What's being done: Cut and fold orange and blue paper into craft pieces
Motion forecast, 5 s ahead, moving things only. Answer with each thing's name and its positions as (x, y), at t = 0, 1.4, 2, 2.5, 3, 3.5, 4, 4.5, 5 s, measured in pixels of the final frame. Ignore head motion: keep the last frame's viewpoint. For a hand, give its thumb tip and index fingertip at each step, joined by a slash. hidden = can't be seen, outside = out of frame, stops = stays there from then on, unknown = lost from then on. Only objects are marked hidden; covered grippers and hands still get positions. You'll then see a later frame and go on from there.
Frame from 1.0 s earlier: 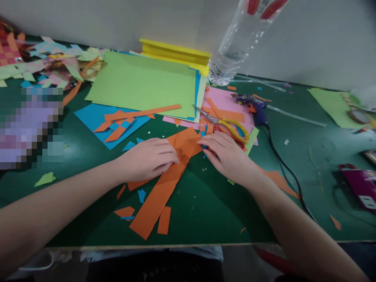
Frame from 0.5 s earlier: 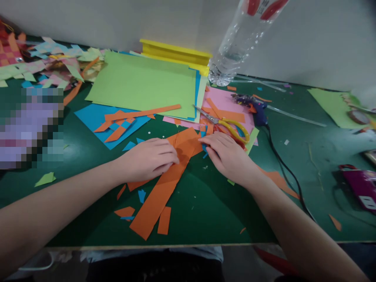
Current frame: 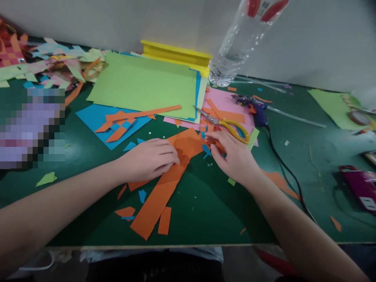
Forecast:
right hand: (213, 147)/(205, 137) (202, 154)/(198, 140) (205, 150)/(202, 138) (205, 149)/(203, 139) (203, 152)/(202, 141) (203, 152)/(201, 141) (203, 155)/(200, 143) (203, 156)/(199, 144) (205, 153)/(198, 146)

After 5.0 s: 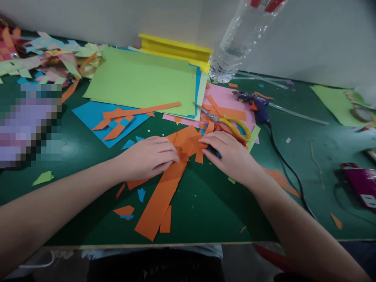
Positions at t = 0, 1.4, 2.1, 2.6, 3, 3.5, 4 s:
wide orange paper strip: (166, 188) (166, 188) (166, 188) (167, 189) (168, 190) (171, 191) (172, 172)
short narrow orange paper strip: (200, 150) (228, 127) (210, 148) (211, 135) stops
left hand: (173, 160)/(178, 164) (174, 166)/(180, 165) (171, 155)/(175, 154) (168, 148)/(173, 148) stops
right hand: (205, 150)/(198, 143) (242, 123)/(240, 114) (219, 140)/(214, 134) (195, 172)/(185, 153) (195, 171)/(188, 160) (197, 167)/(192, 157) (197, 164)/(196, 160)

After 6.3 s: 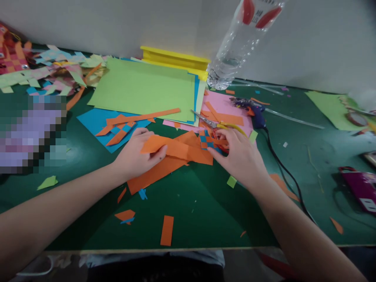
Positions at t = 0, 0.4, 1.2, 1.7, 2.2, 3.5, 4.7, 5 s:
left hand: (165, 146)/(157, 152) (166, 149)/(156, 155) (167, 148)/(157, 156) (168, 149)/(158, 155) (167, 149)/(159, 155) (168, 149)/(158, 155) (167, 155)/(181, 143) (172, 160)/(186, 150)
right hand: (212, 148)/(214, 135) (221, 139)/(221, 141) (234, 137)/(220, 145) (234, 129)/(232, 129) (221, 143)/(223, 134) (205, 171)/(201, 150) (205, 167)/(188, 163) (203, 171)/(182, 168)

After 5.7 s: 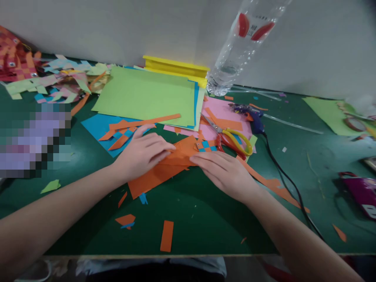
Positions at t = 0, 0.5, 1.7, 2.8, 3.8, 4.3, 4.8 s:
wide orange paper strip: (177, 158) (172, 157) (185, 156) (182, 156) (159, 155) stops
woven orange and blue piece with long tails: (125, 131) (149, 127) (129, 129) stops
left hand: (167, 151)/(173, 150) (147, 130)/(149, 128) (175, 179)/(184, 169) (171, 177)/(179, 171) (107, 124)/(105, 115) (103, 123)/(102, 115) (103, 121)/(101, 111)
right hand: (204, 167)/(191, 160) (203, 165)/(193, 158) (199, 169)/(189, 162) (196, 172)/(186, 163) (173, 166)/(164, 157) stops

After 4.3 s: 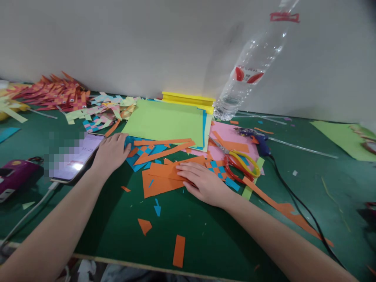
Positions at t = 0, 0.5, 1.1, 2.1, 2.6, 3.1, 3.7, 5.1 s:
left hand: (129, 144)/(128, 137) (129, 142)/(128, 134) (133, 143)/(131, 134) (143, 169)/(148, 151) (144, 165)/(147, 152) unknown

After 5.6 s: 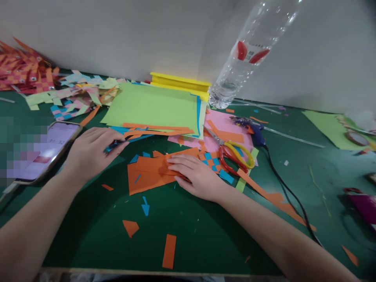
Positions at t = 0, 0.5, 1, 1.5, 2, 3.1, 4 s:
blue paper sheet: (124, 138) (126, 140) (128, 141) (128, 141) (131, 143) (143, 150) (145, 152)
left hand: (125, 143)/(122, 143) (127, 143)/(124, 145) (129, 145)/(127, 146) (129, 144)/(126, 145) (128, 143)/(126, 143) (134, 152)/(130, 149) (136, 159)/(131, 157)

